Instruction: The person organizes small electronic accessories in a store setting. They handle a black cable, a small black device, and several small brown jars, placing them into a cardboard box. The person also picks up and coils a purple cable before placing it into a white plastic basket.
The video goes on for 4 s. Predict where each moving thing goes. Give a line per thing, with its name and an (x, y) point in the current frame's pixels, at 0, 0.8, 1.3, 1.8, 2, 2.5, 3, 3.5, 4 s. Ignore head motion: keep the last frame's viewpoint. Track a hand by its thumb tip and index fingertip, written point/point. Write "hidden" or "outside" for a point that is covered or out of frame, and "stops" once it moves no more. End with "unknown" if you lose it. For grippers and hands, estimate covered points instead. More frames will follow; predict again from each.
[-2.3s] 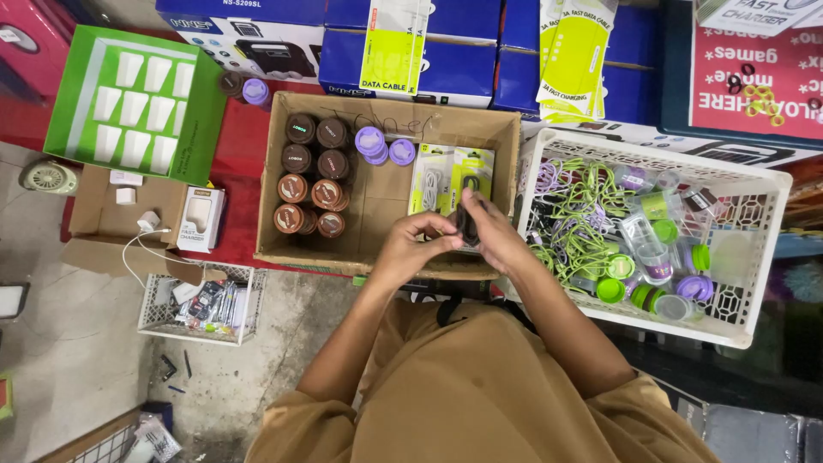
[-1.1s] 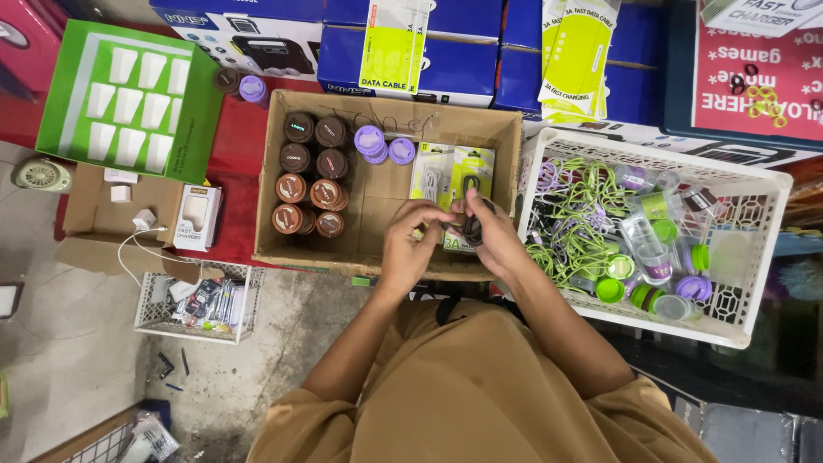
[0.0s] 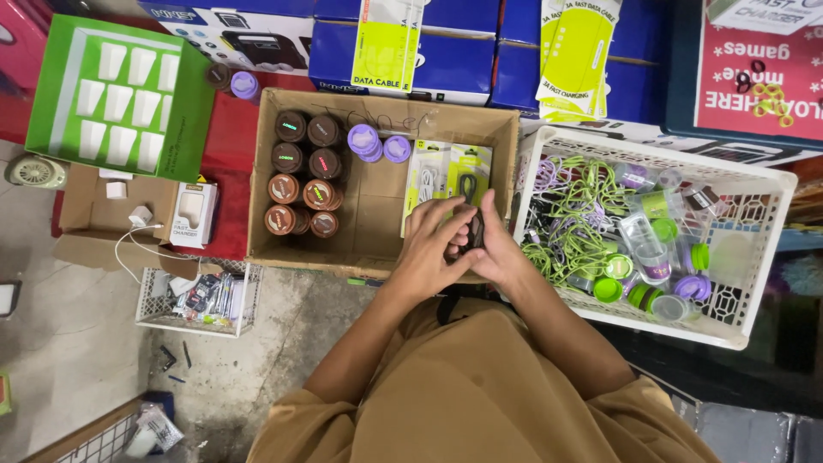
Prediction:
black coiled USB cable: (471, 233) (556, 238) (598, 244) (617, 250) (618, 254) (631, 267) (633, 278) (640, 272) (662, 265)
left hand: (478, 256)/(471, 210) (575, 253)/(564, 216) (591, 251)/(596, 231) (601, 244)/(599, 231) (604, 247)/(600, 241) (615, 254)/(619, 250) (616, 256)/(615, 258) (634, 258)/(631, 259) (642, 261)/(643, 251)
right hand: (493, 191)/(464, 216) (538, 244)/(576, 181) (589, 262)/(600, 209) (621, 266)/(624, 229) (622, 272)/(627, 233) (639, 282)/(647, 241) (629, 290)/(632, 251) (635, 285)/(636, 253) (660, 289)/(654, 247)

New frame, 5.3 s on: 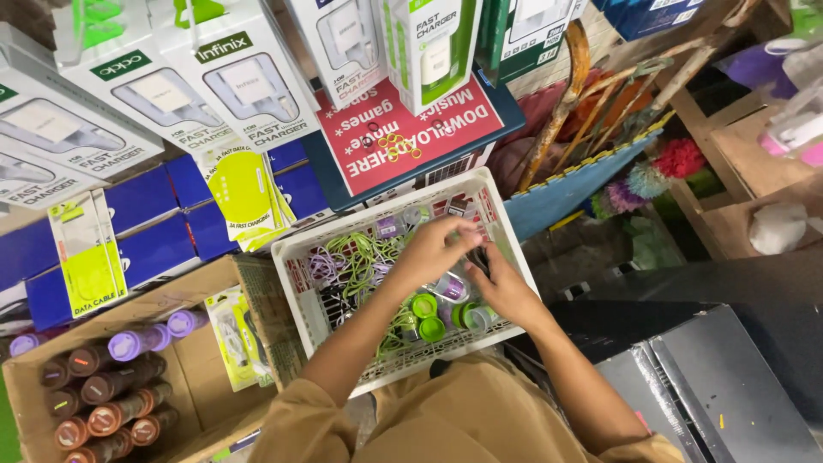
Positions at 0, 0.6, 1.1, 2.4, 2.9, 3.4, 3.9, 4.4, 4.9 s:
black coiled USB cable: (480, 260) (481, 277) (479, 269) (265, 341) (248, 356) (235, 365) (239, 364) (251, 397) (249, 402)
small black rubber band: hidden hidden hidden (243, 371) (234, 372) (240, 381) (225, 383) (236, 393) (233, 395)
left hand: (478, 241)/(475, 230) (438, 130)/(436, 129) (441, 158)/(435, 154) (245, 379)/(254, 375) (230, 372)/(239, 360) (255, 385)/(259, 371) (237, 393)/(232, 375) (230, 411)/(230, 397) (227, 408)/(229, 405)
right hand: (467, 266)/(473, 247) (470, 286)/(475, 269) (456, 276)/(465, 264) (249, 353)/(256, 351) (233, 384)/(245, 365) (214, 396)/(233, 372) (220, 375)/(228, 365) (246, 390)/(257, 399) (231, 391)/(243, 385)

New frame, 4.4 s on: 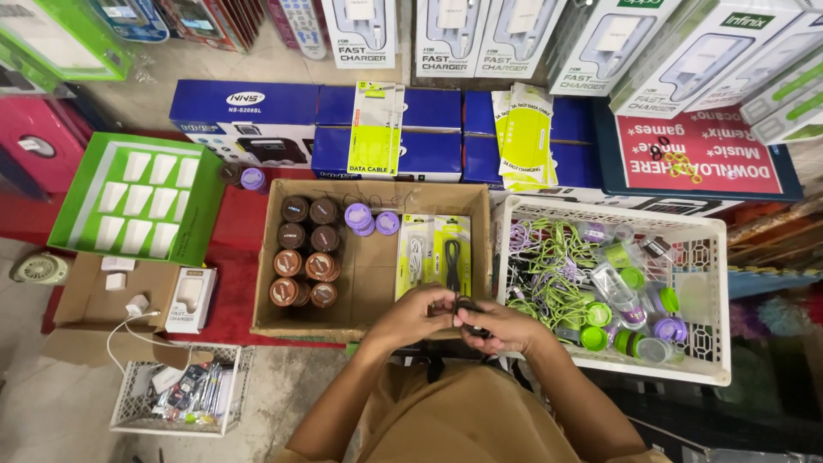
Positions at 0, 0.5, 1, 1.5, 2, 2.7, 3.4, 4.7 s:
black coiled USB cable: (469, 318) (468, 321) (452, 288) (453, 300) (460, 295) (458, 271) (452, 294) (455, 283)
small black rubber band: (457, 307) (456, 308) (450, 287) (452, 300) (455, 293) (458, 272) (452, 287) hidden
left hand: (460, 319)/(455, 308) (457, 315)/(450, 315) (450, 298)/(442, 287) (454, 315)/(450, 286) (458, 309)/(455, 282) (470, 307)/(472, 297) (453, 304)/(456, 282) (452, 310)/(462, 294)
right hand: (464, 310)/(458, 323) (461, 304)/(453, 305) (461, 291)/(452, 280) (457, 304)/(456, 295) (465, 300)/(459, 291) (473, 267)/(471, 262) (462, 294)/(453, 284) (465, 287)/(459, 274)

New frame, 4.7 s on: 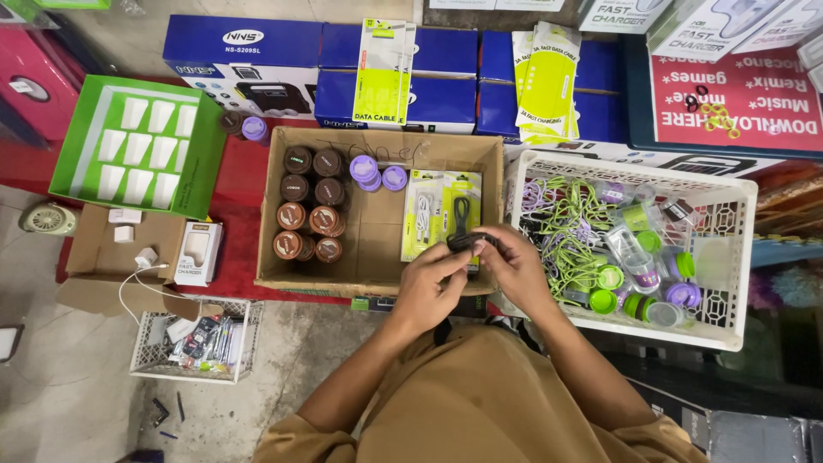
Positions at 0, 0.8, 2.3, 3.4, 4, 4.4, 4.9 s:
black coiled USB cable: (469, 242) (480, 234) (481, 246) (490, 248) (546, 258) (582, 257) (607, 268)
left hand: (465, 269)/(477, 253) (475, 272)/(487, 251) (466, 259)/(468, 235) (478, 263)/(479, 236) (530, 270)/(533, 243) (568, 272)/(570, 248) (625, 273)/(621, 252)
right hand: (479, 246)/(473, 233) (492, 236)/(489, 226) (493, 256)/(494, 226) (509, 253)/(503, 235) (573, 269)/(567, 243) (600, 268)/(597, 242) (623, 279)/(621, 258)

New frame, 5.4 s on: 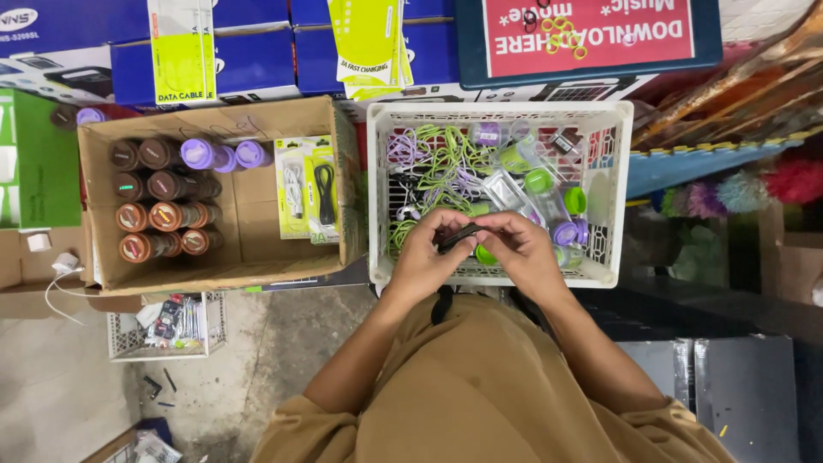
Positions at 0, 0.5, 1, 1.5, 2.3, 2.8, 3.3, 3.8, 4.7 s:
black coiled USB cable: (458, 235) (489, 212) (502, 210) (511, 223) (586, 200) (607, 205) (597, 215) (600, 221) (499, 230)
clear jar with brown label: (564, 143) (564, 143) (564, 143) (564, 143) (564, 143) (566, 151) (568, 160) (569, 170) (496, 231)
left hand: (472, 238)/(467, 221) (472, 221)/(474, 205) (481, 213)/(486, 201) (484, 220)/(488, 211) (559, 154)/(563, 129) (545, 145)/(567, 121) (540, 149)/(567, 127) (553, 171)/(576, 147) (505, 247)/(497, 215)
right hand: (483, 237)/(478, 223) (505, 221)/(504, 206) (519, 218)/(516, 199) (511, 234)/(509, 206) (578, 207)/(591, 188) (596, 211)/(612, 199) (586, 222)/(602, 206) (592, 234)/(610, 211) (526, 241)/(524, 231)

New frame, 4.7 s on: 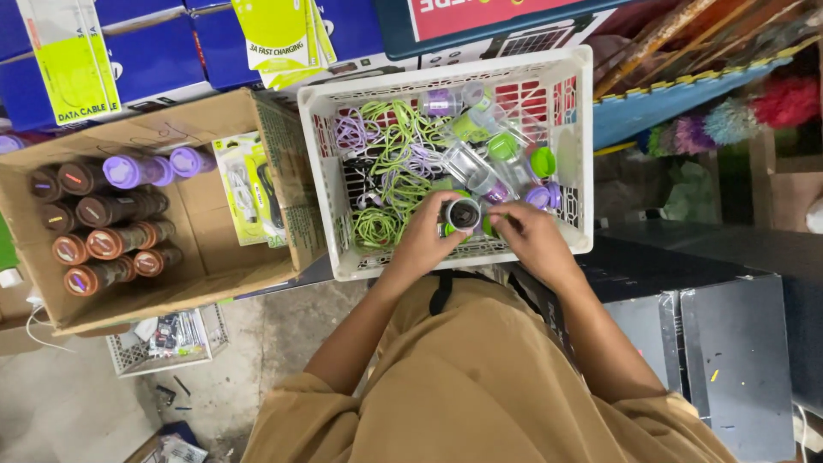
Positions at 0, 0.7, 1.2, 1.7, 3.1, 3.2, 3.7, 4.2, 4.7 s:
black coiled USB cable: (463, 215) (471, 229) (465, 223) (472, 213) (458, 224) (446, 222) (368, 237) (233, 249) (156, 244)
clear jar with brown label: (460, 216) (469, 230) (462, 225) (469, 215) (460, 228) (448, 226) (368, 242) (227, 252) (150, 247)
brown jar lid: hidden hidden (494, 210) (478, 199) (456, 201) (446, 201) (367, 217) (238, 238) (167, 234)
left hand: (471, 232)/(459, 199) (477, 247)/(465, 214) (473, 242)/(460, 211) (482, 235)/(463, 184) (458, 221)/(450, 189) (447, 223)/(433, 184) (358, 239)/(354, 212) (224, 257)/(222, 232) (109, 262)/(59, 240)
right hand: (493, 223)/(491, 212) (491, 237)/(504, 205) (489, 228)/(502, 195) (494, 210)/(495, 192) (451, 255)/(459, 195) (442, 255)/(448, 195) (363, 276)/(361, 207) (240, 266)/(231, 226) (171, 258)/(159, 219)

